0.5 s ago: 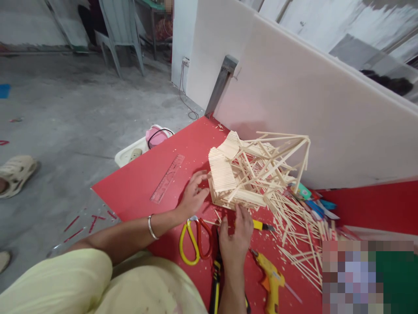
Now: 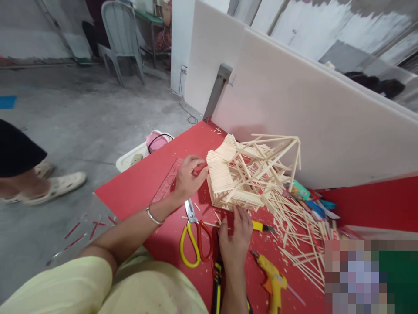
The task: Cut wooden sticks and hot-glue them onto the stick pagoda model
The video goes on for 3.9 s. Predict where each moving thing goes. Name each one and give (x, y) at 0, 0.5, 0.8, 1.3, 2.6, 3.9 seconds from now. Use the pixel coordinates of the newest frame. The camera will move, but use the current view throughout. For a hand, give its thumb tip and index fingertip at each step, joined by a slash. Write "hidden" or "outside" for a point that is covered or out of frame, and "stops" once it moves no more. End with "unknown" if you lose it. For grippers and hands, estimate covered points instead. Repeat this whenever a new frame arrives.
left hand: (206, 168)/(207, 165) (207, 166)/(209, 165) (207, 166)/(209, 164) (206, 166)/(208, 164) (201, 152)/(205, 151) (203, 160)/(206, 167)

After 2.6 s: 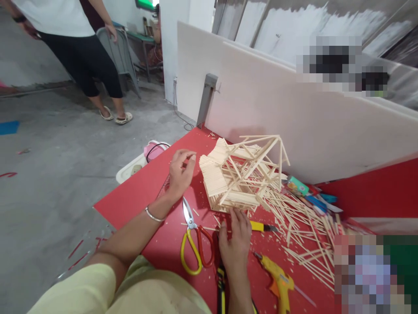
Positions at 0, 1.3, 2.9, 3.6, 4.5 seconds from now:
left hand: (193, 158)/(197, 156) (196, 165)/(200, 171) (199, 167)/(202, 176) stops

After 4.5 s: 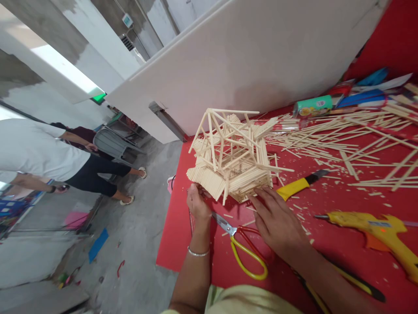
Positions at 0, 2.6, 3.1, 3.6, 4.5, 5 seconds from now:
left hand: (193, 185)/(202, 188) (203, 186)/(206, 193) unknown

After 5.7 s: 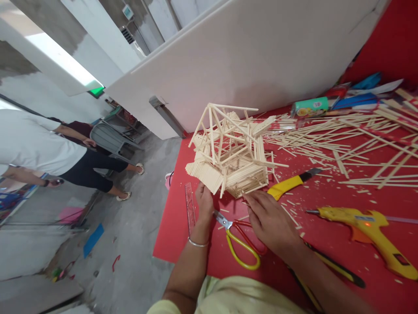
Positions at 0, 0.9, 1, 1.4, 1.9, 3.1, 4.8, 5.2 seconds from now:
left hand: (211, 181)/(213, 179) (220, 187)/(221, 197) (220, 187)/(220, 198) (222, 187)/(222, 198) (224, 187)/(224, 200) (225, 188)/(229, 191) (199, 182)/(198, 178) (201, 187)/(202, 185)
right hand: (252, 210)/(244, 194) (256, 204)/(254, 185) (257, 204)/(254, 186) (257, 205)/(256, 185) (256, 205)/(256, 186) (253, 206)/(249, 194) (255, 206)/(245, 191) (250, 211)/(238, 202)

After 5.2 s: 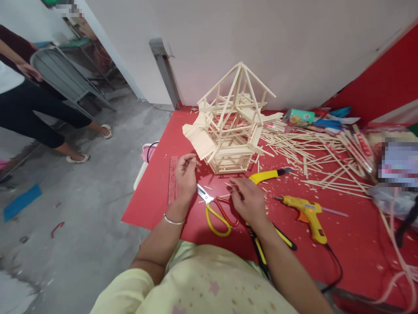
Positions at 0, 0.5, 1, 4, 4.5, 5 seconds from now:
left hand: (196, 160)/(196, 158) (216, 177)/(216, 178) (224, 185)/(227, 184) (248, 204)/(249, 204) (235, 183)/(237, 184) (235, 181)/(233, 185)
right hand: (236, 189)/(228, 180) (232, 193)/(223, 185) (231, 193)/(223, 187) unknown

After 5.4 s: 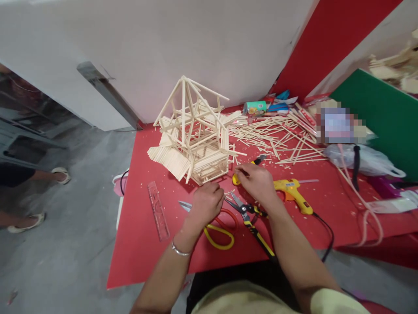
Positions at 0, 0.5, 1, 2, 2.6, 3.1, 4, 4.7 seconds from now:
wooden stick pagoda model: (193, 138) (193, 138) (193, 138) (195, 138) (185, 139) stops
yellow utility knife: (247, 170) (246, 161) stops
black and yellow snips: (251, 219) (251, 219) (251, 219) (251, 219) (251, 219) (249, 219) (271, 157) (271, 157)
left hand: (227, 195)/(222, 197) (218, 195)/(216, 195) (222, 200)/(219, 196) (212, 186)/(210, 187) (216, 197)/(211, 196) (211, 201)/(211, 200) (211, 195)/(211, 196) (210, 195)/(210, 196)
right hand: (239, 171)/(236, 169) (237, 175)/(236, 169) (245, 220)/(243, 204) (221, 178)/(223, 164) (251, 216)/(254, 194) (256, 235)/(259, 210) (233, 186)/(227, 182) (218, 194)/(218, 192)

